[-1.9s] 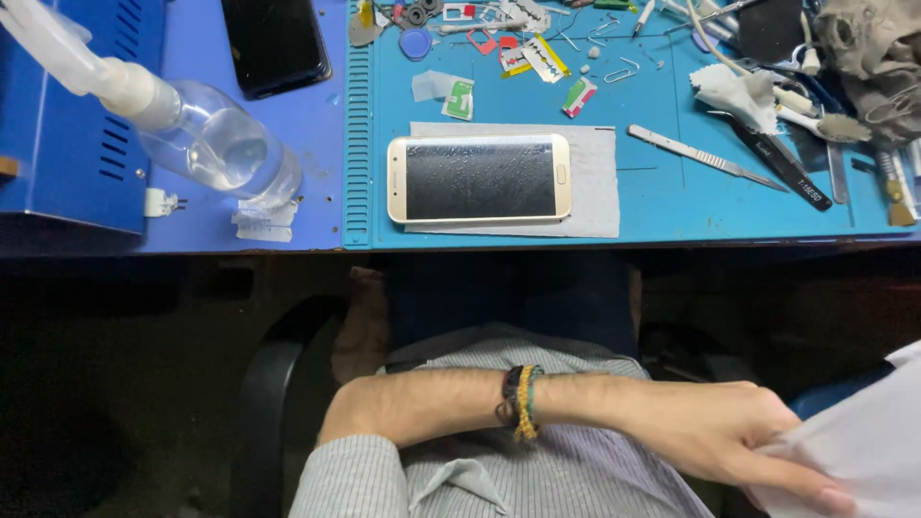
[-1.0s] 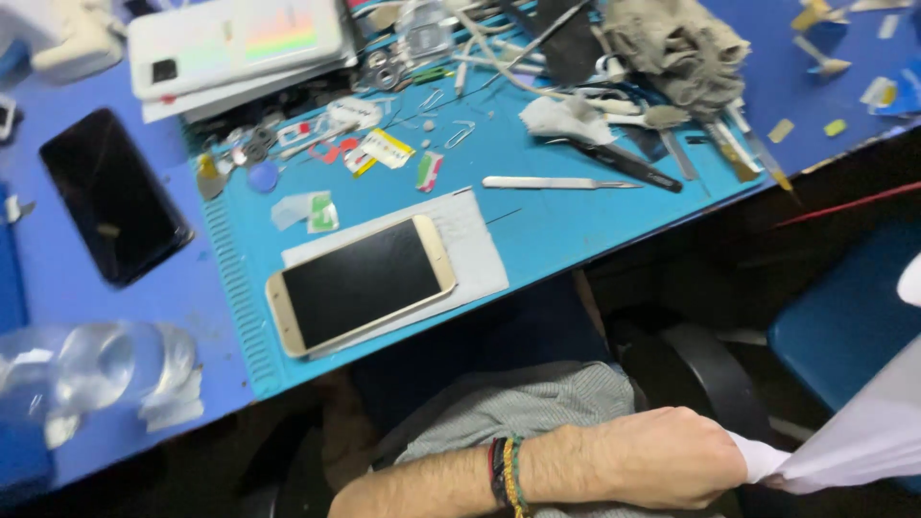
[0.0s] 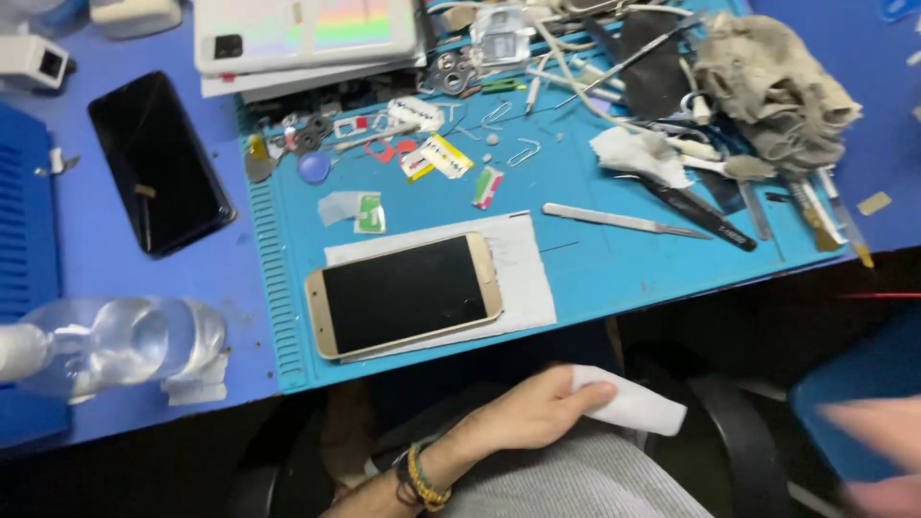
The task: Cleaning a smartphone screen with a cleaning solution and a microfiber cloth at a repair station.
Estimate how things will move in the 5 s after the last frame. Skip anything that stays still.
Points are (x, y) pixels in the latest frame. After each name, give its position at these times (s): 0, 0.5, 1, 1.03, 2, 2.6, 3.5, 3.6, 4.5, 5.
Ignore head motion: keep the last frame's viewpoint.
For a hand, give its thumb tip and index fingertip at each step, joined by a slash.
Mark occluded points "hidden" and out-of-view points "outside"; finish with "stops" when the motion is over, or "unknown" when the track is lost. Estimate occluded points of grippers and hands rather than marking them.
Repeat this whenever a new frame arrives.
small folded white wipe: (627, 401) (555, 392) (537, 354) (540, 352) (481, 279) (438, 251) (427, 312) (422, 252) (355, 272) (369, 291)
left hand: (611, 390)/(609, 409) (524, 414)/(503, 338) (496, 375)/(502, 347) (501, 382)/(505, 354) (407, 381)/(262, 249) (380, 360)/(263, 235) (385, 375)/(279, 245) (387, 376)/(282, 243) (400, 361)/(281, 243) (368, 373)/(246, 255)

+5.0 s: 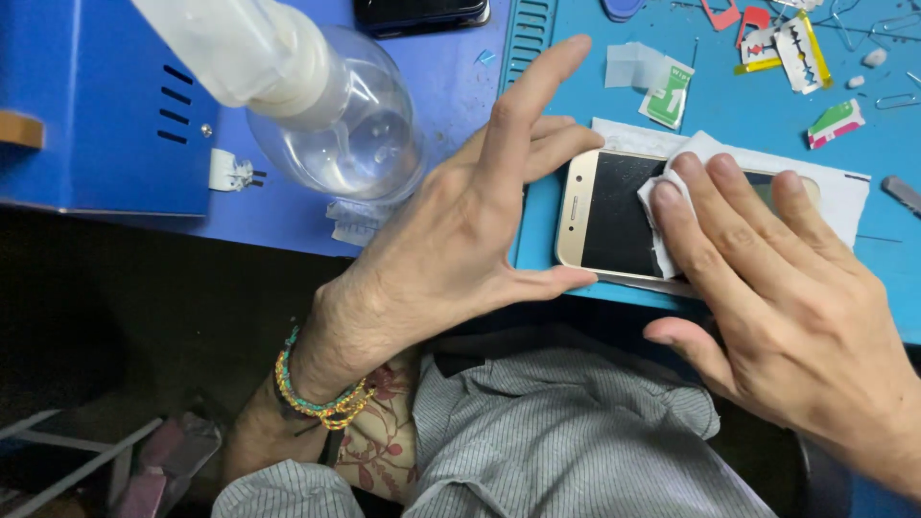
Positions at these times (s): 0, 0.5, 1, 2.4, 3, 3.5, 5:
small folded white wipe: (672, 199) (652, 187) (587, 212) (799, 195) (616, 200) (683, 186) (800, 270)
left hand: (592, 291)/(576, 80) (584, 292)/(578, 95) (581, 274)/(574, 97) (598, 287)/(581, 111) (600, 279)/(576, 109) (603, 282)/(582, 113) (606, 290)/(598, 112)
right hand: (644, 340)/(659, 193) (623, 376)/(635, 192) (590, 393)/(577, 219) (731, 322)/(789, 181) (592, 327)/(623, 174) (622, 368)/(664, 184) (771, 372)/(775, 270)

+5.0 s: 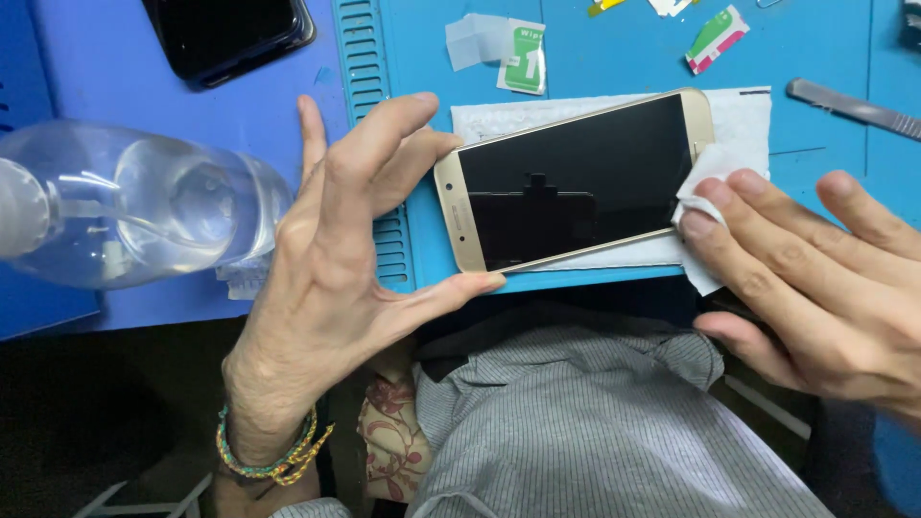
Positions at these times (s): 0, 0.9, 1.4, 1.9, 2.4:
small folded white wipe: (705, 213) (588, 259) (437, 229) (560, 151) (438, 189)
left hand: (506, 285)/(411, 118) (508, 281)/(401, 122) (497, 286)/(396, 125) (508, 280)/(386, 120) (505, 275)/(313, 110)
right hand: (699, 328)/(682, 218) (575, 398)/(565, 265) (460, 373)/(420, 227) (559, 316)/(551, 139) (454, 359)/(444, 203)

